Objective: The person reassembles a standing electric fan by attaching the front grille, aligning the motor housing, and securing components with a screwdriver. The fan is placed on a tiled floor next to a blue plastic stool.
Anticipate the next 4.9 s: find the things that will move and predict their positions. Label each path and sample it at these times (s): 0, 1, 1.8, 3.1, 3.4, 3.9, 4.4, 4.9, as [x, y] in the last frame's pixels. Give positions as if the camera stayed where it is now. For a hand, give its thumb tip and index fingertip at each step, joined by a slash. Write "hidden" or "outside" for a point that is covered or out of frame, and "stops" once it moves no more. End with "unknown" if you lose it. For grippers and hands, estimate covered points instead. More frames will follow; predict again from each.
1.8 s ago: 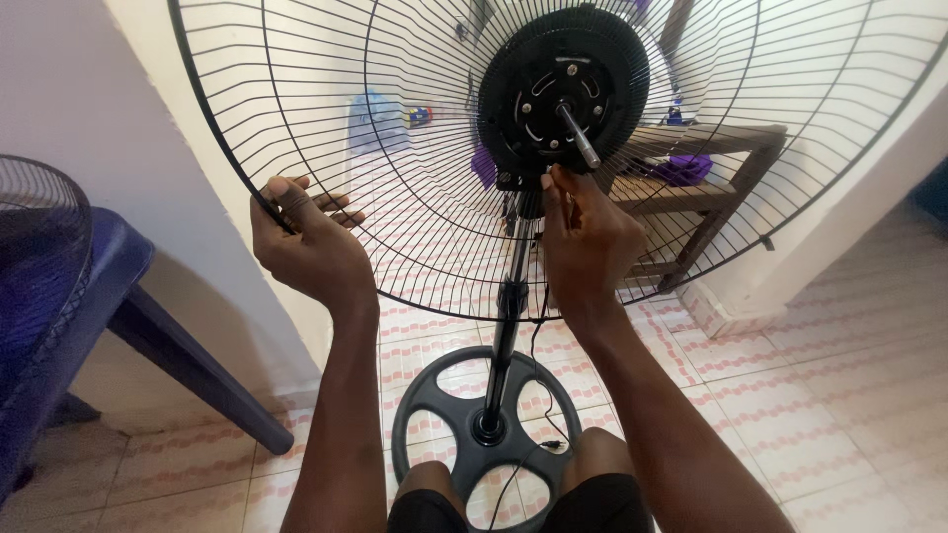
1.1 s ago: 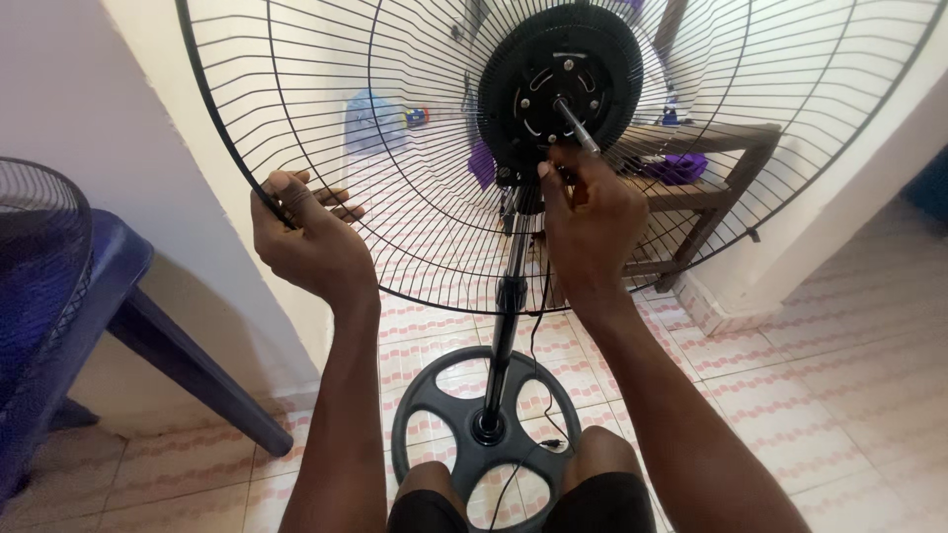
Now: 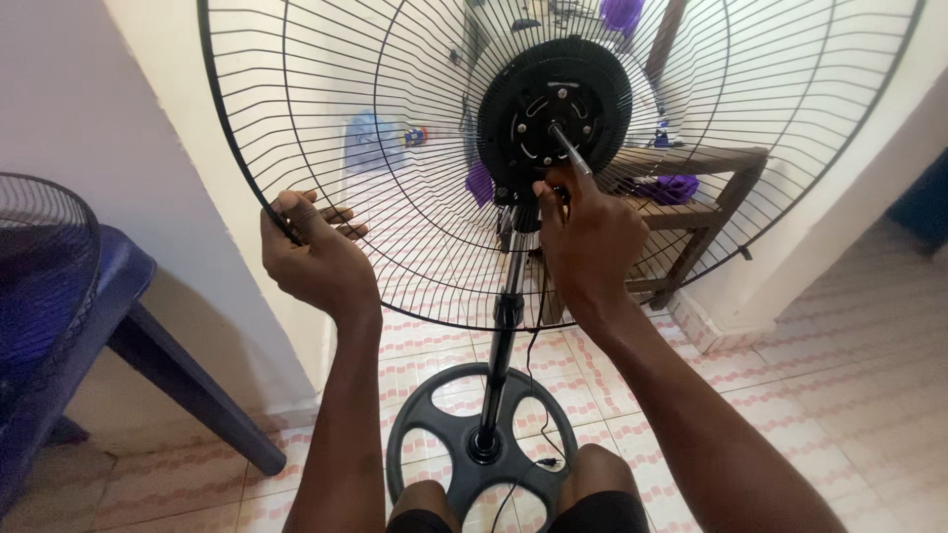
small silver screw: [545, 184] hidden hidden [584, 196] stops
small silver screw: hidden hidden hidden [535, 350] [542, 325] [543, 304] [535, 289] [594, 242]
left hand: [280, 190]/[316, 201] [279, 177]/[314, 191] [278, 173]/[311, 187] [276, 179]/[309, 189] [282, 180]/[277, 184] [549, 313]/[553, 293] [528, 293]/[528, 277] [474, 323]/[444, 320]
right hand: [537, 185]/[563, 168] [541, 187]/[568, 169] [542, 190]/[561, 167] [542, 358]/[533, 337] [555, 315]/[538, 305] [569, 293]/[529, 281] [551, 289]/[526, 305] [601, 243]/[584, 250]

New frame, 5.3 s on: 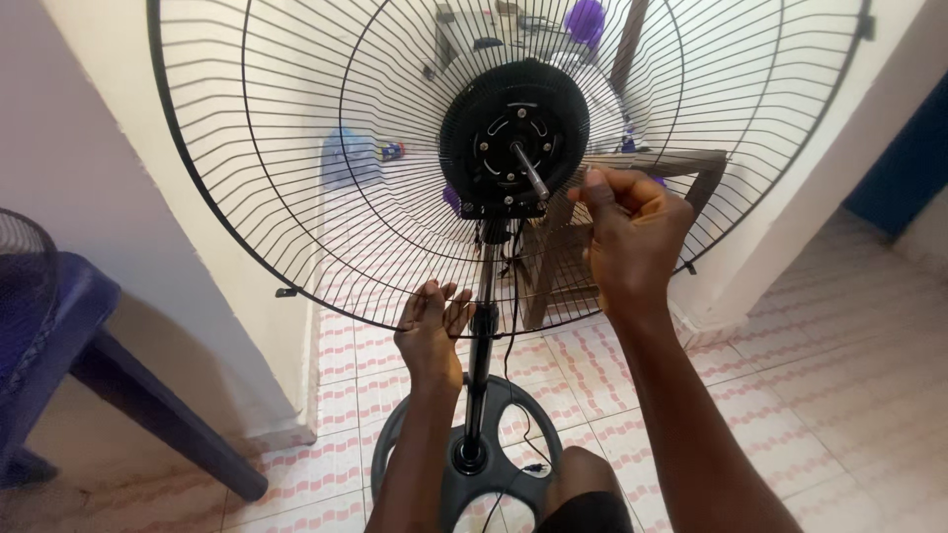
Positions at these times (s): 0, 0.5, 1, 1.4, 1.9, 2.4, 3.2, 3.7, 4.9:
small silver screw: [587, 172] [582, 154] [569, 151] stops
right hand: [593, 170]/[584, 177] [583, 157]/[582, 157] [573, 153]/[574, 157] [572, 150]/[576, 155] [574, 153]/[578, 157] [568, 149]/[575, 159] [567, 147]/[572, 155] [570, 144]/[580, 143] [567, 151]/[574, 146]

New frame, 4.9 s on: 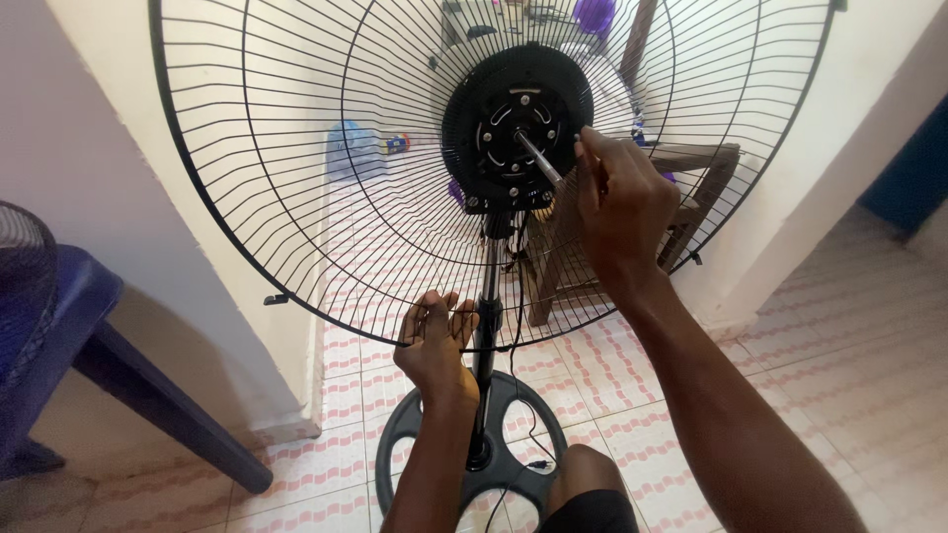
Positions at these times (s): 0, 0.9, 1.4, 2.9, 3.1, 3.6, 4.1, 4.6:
right hand: [577, 144]/[584, 138] [574, 140]/[580, 139] [566, 135]/[579, 145] [567, 131]/[574, 138] [566, 132]/[572, 137] [568, 117]/[579, 132] [568, 132]/[578, 140] [569, 140]/[577, 143]

